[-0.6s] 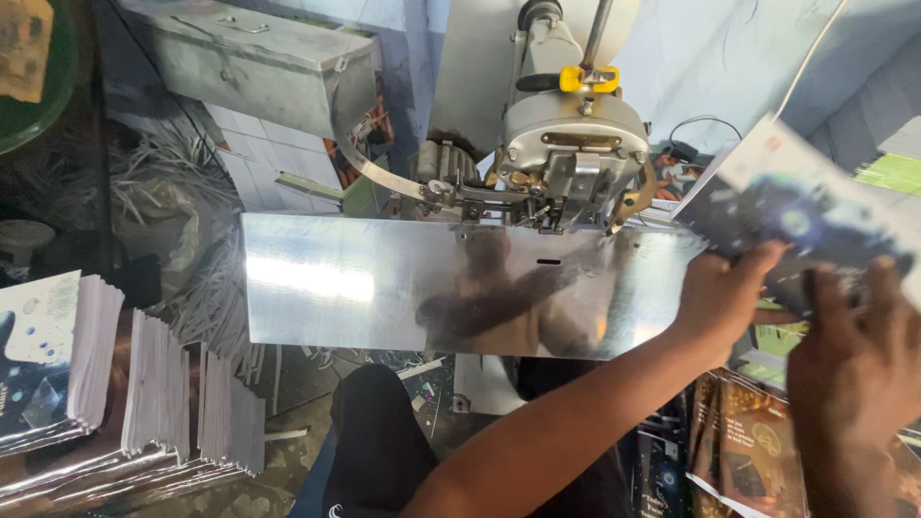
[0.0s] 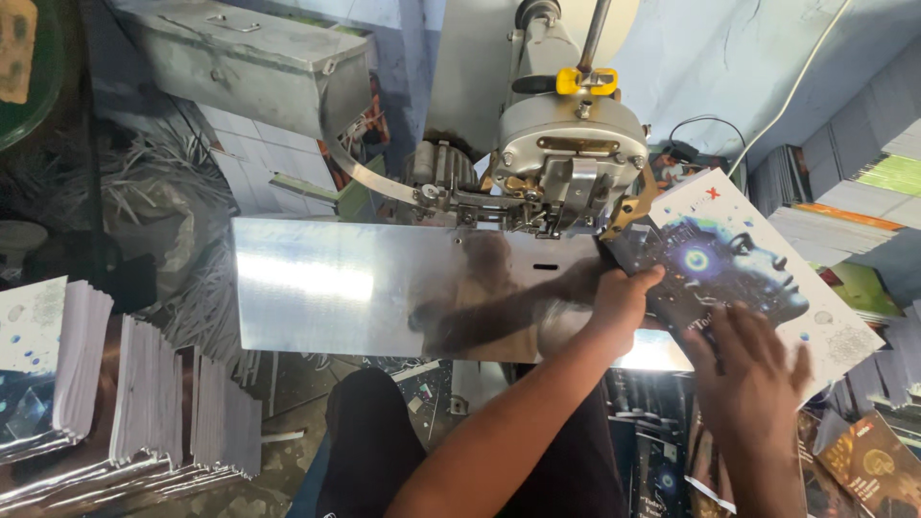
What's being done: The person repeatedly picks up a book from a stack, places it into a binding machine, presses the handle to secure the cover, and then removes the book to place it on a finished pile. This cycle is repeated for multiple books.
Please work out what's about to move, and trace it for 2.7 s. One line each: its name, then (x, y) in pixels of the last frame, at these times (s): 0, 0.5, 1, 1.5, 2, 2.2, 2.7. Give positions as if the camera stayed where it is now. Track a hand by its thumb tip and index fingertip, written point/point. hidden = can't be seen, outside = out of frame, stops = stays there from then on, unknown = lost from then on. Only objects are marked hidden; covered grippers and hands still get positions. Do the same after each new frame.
book with blue futuristic face cover: (741, 285) (722, 305) (854, 348) (869, 462) (795, 441) (754, 457) (756, 460)
left hand: (662, 269)/(665, 273) (645, 264)/(650, 273) (600, 283)/(604, 283) (562, 286)/(564, 289) (556, 287)/(560, 289) (555, 289)/(561, 291) (516, 291)/(518, 279)
right hand: (692, 340)/(718, 309) (743, 385)/(748, 356) (842, 433)/(867, 402) (865, 495)/(869, 485) (804, 485)/(803, 476) (760, 485)/(758, 480) (833, 416)/(851, 409)

